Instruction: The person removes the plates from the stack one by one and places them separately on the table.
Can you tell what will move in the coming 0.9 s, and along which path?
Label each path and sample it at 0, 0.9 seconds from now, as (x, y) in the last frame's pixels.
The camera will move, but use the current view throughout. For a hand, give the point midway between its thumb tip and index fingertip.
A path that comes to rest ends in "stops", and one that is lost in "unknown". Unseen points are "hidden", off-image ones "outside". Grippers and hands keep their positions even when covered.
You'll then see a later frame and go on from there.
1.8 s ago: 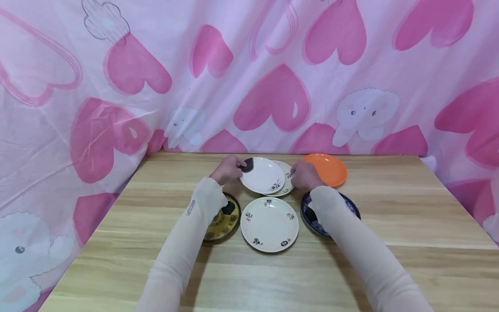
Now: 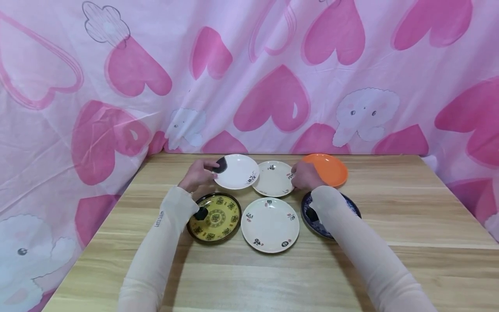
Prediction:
white plate with a dark patch: (235, 172) (225, 175)
left hand: (217, 173) (205, 176)

